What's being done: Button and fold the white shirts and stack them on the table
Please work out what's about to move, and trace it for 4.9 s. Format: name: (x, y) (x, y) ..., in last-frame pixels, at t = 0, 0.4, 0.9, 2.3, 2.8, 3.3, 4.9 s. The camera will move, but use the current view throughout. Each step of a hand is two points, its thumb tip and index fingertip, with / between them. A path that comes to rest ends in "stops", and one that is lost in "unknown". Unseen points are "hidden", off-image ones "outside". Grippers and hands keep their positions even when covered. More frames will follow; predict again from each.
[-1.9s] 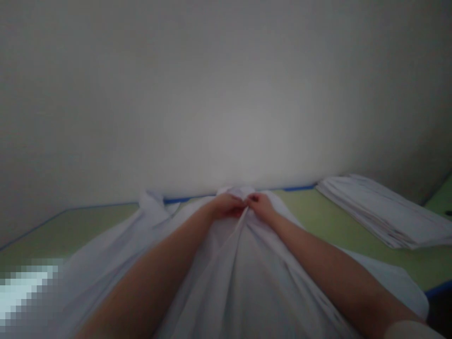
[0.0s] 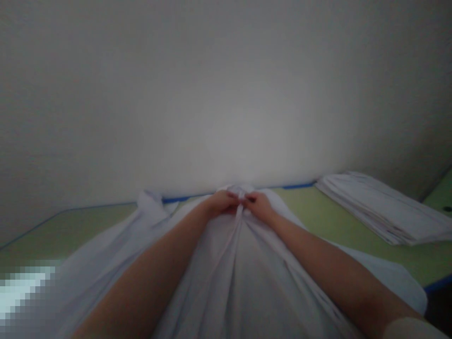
left hand: (242, 203)/(239, 204) (242, 202)/(241, 203) (241, 201)/(240, 202) (242, 202)/(240, 202) (242, 200)/(240, 201) (241, 200)/(236, 199) (230, 198)/(229, 195)
right hand: (243, 202)/(244, 205) (242, 202)/(243, 205) (243, 203)/(242, 202) (243, 202)/(242, 199) (243, 201)/(241, 199) (242, 201)/(242, 199) (239, 217)/(244, 219)

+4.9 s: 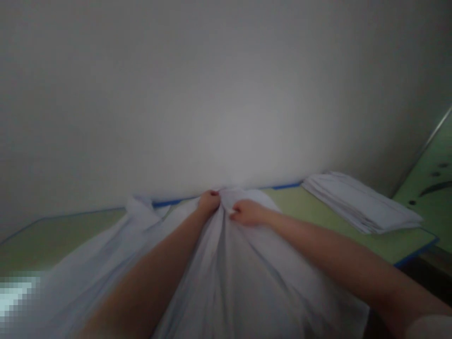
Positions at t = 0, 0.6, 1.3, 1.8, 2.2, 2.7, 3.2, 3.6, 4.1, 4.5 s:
white long-sleeved shirt: (232, 269) (230, 278) (229, 278) (230, 279) (230, 280) stops
left hand: (222, 200)/(221, 197) (221, 226)/(215, 228) (227, 214)/(224, 223) (228, 215)/(227, 220) (227, 213)/(225, 221) (231, 216)/(228, 227) (228, 217)/(226, 227) (230, 216)/(229, 223) stops
right hand: (232, 218)/(237, 219) (239, 216)/(233, 217) (231, 216)/(232, 219) (230, 219)/(231, 219) (237, 221)/(227, 219) (236, 222)/(230, 222) (234, 221)/(231, 219) (233, 221)/(231, 219) (234, 219)/(233, 218) (234, 217)/(232, 215)

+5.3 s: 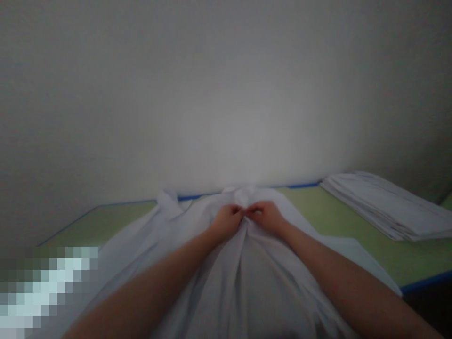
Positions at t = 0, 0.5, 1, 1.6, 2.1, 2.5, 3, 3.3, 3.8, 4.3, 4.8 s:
left hand: (245, 211)/(245, 218) (245, 211)/(246, 218) (245, 210)/(245, 217) (242, 207)/(240, 215) (248, 191)/(244, 198) (247, 225)/(238, 230) (246, 230)/(243, 236) (248, 224)/(244, 230) stops
right hand: (247, 215)/(245, 213) (247, 216)/(246, 213) (249, 211)/(248, 212) (250, 219)/(250, 216) (260, 214)/(263, 215) (254, 215)/(256, 219) (252, 222)/(254, 225) (251, 222)/(251, 223) (253, 226)/(250, 227) stops

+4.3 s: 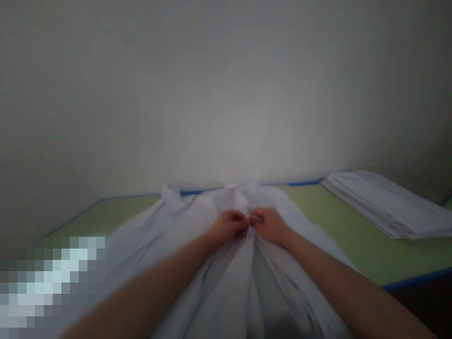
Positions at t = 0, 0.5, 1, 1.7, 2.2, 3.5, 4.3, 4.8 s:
right hand: (252, 221)/(248, 221) (252, 219)/(251, 221) (257, 226)/(251, 229) (251, 228)/(252, 230) (251, 225)/(251, 227) (271, 224)/(274, 219) (264, 217)/(264, 221) (260, 223)/(261, 228)

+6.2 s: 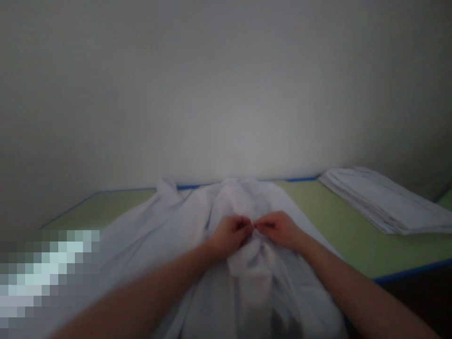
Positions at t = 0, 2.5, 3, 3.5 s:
white long-sleeved shirt: (249, 259) (249, 270) (238, 244) (238, 238)
left hand: (253, 228)/(250, 237) outside (207, 179)/(201, 185) (224, 189)/(221, 189)
right hand: (258, 228)/(252, 230) outside (265, 176)/(265, 180) (261, 187)/(259, 183)

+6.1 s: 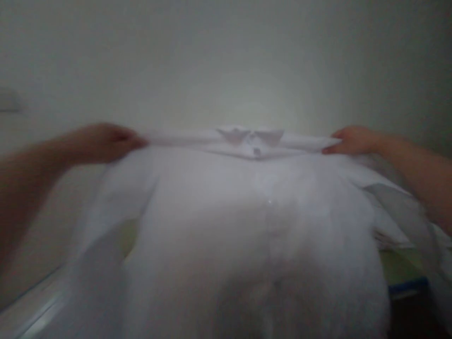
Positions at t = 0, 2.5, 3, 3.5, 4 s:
white long-sleeved shirt: (258, 254) (267, 276) (268, 270) (264, 280) hidden
left hand: (144, 144)/(130, 149) (246, 185)/(244, 173) outside outside unknown
right hand: (324, 152)/(333, 147) outside (214, 196)/(216, 195) (157, 233)/(163, 223) (213, 119)/(165, 144)

